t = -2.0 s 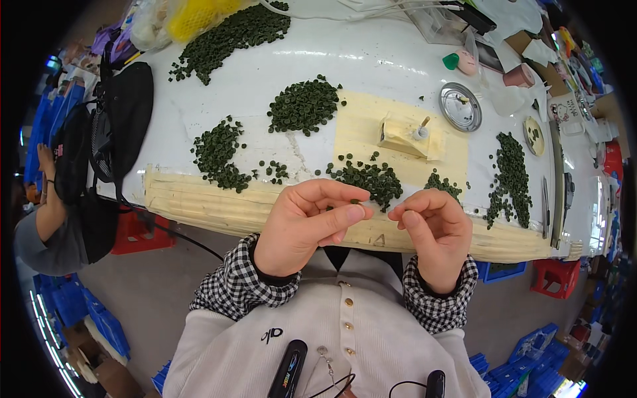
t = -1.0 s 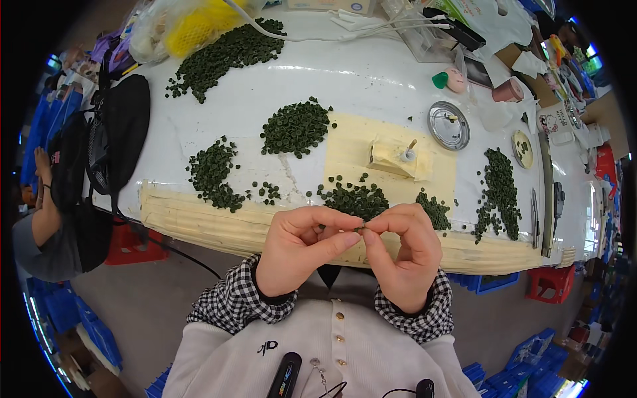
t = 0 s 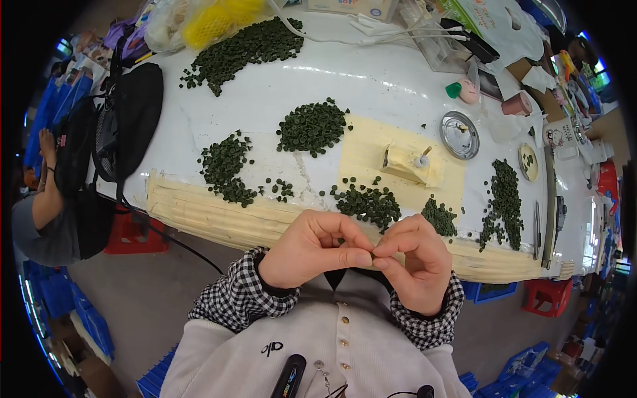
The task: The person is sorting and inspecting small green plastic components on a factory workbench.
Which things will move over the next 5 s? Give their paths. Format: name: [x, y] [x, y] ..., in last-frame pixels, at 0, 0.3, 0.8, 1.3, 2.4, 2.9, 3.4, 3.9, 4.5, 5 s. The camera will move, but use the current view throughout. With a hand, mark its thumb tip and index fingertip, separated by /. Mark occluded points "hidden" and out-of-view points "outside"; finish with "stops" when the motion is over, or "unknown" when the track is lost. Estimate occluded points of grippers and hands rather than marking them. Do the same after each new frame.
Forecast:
small green plastic disc: [373, 256] [369, 254] [371, 243] [370, 243] hidden hidden hidden hidden hidden hidden
tiny green plastic insert: hidden hidden hidden hidden hidden hidden hidden [408, 233] [371, 228] [367, 226]
left hand: [363, 257]/[368, 246] [361, 249]/[370, 248] [358, 250]/[367, 239] [357, 250]/[365, 240] [305, 186]/[325, 180] [299, 187]/[323, 207] [298, 191]/[314, 220] [325, 197]/[347, 199] [346, 232]/[363, 216] [353, 243]/[358, 226]
right hand: [373, 260]/[380, 248] [373, 254]/[380, 242] [376, 246]/[382, 236] [374, 245]/[382, 236] [416, 223]/[422, 220] [429, 235]/[433, 230] [426, 245]/[426, 231] [410, 237]/[414, 233] [375, 233]/[382, 228] [373, 232]/[380, 228]

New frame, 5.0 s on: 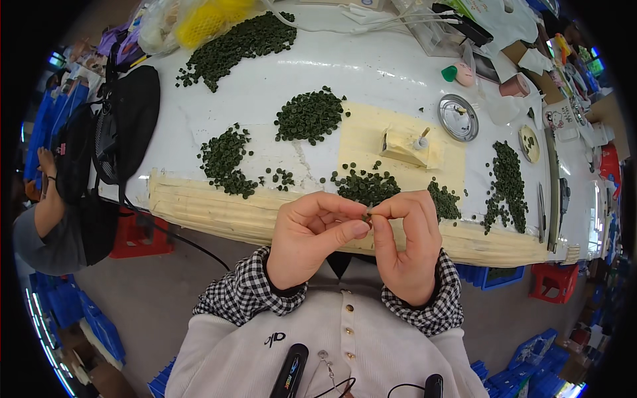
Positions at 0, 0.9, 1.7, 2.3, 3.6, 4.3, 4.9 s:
left hand: [356, 229]/[360, 211] [357, 232]/[366, 212] [359, 235]/[367, 226] [359, 233]/[368, 225] [337, 188]/[339, 178] [282, 198]/[298, 173] [267, 206]/[280, 180]
right hand: [376, 217]/[382, 212] [379, 229]/[379, 218] [380, 228]/[384, 221] [379, 227]/[380, 220] [400, 210]/[402, 201] [383, 228]/[383, 221] [375, 233]/[374, 227]

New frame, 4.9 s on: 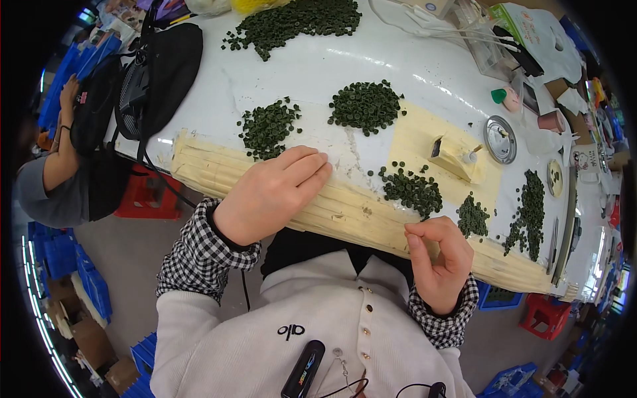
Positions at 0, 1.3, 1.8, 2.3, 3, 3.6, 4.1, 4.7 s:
small green plastic disc: hidden hidden [378, 191] [383, 202] [410, 211] [415, 215] [415, 218] [418, 246]
handful of green plastic discs: hidden [319, 163] [354, 189] [350, 200] [373, 211] [378, 211] [378, 212] [385, 224]
tiny green plastic insert: hidden hidden [444, 226] [436, 221] [421, 212] [425, 218] hidden hidden
left hand: [307, 188]/[327, 164] [313, 140]/[333, 146] [367, 198]/[384, 181] [372, 207]/[386, 192] [402, 215]/[411, 205] [403, 215]/[414, 210] [403, 215]/[412, 212] [407, 239]/[406, 245]
right hand: [412, 236]/[414, 229] [446, 228]/[449, 222] [462, 235]/[468, 228] [454, 244]/[456, 229] [429, 220]/[438, 209] [428, 225]/[439, 217] [418, 226]/[428, 216] [411, 250]/[425, 244]

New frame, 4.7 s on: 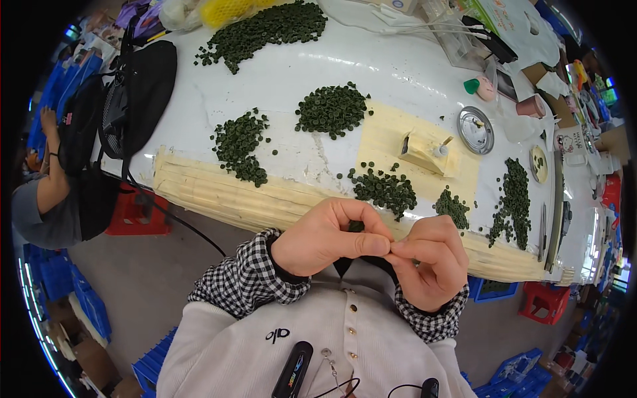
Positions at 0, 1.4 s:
small green plastic disc: [391, 245] [384, 222]
left hand: [379, 239]/[380, 245] [370, 230]/[375, 224]
right hand: [385, 250]/[396, 242] [388, 226]/[389, 215]

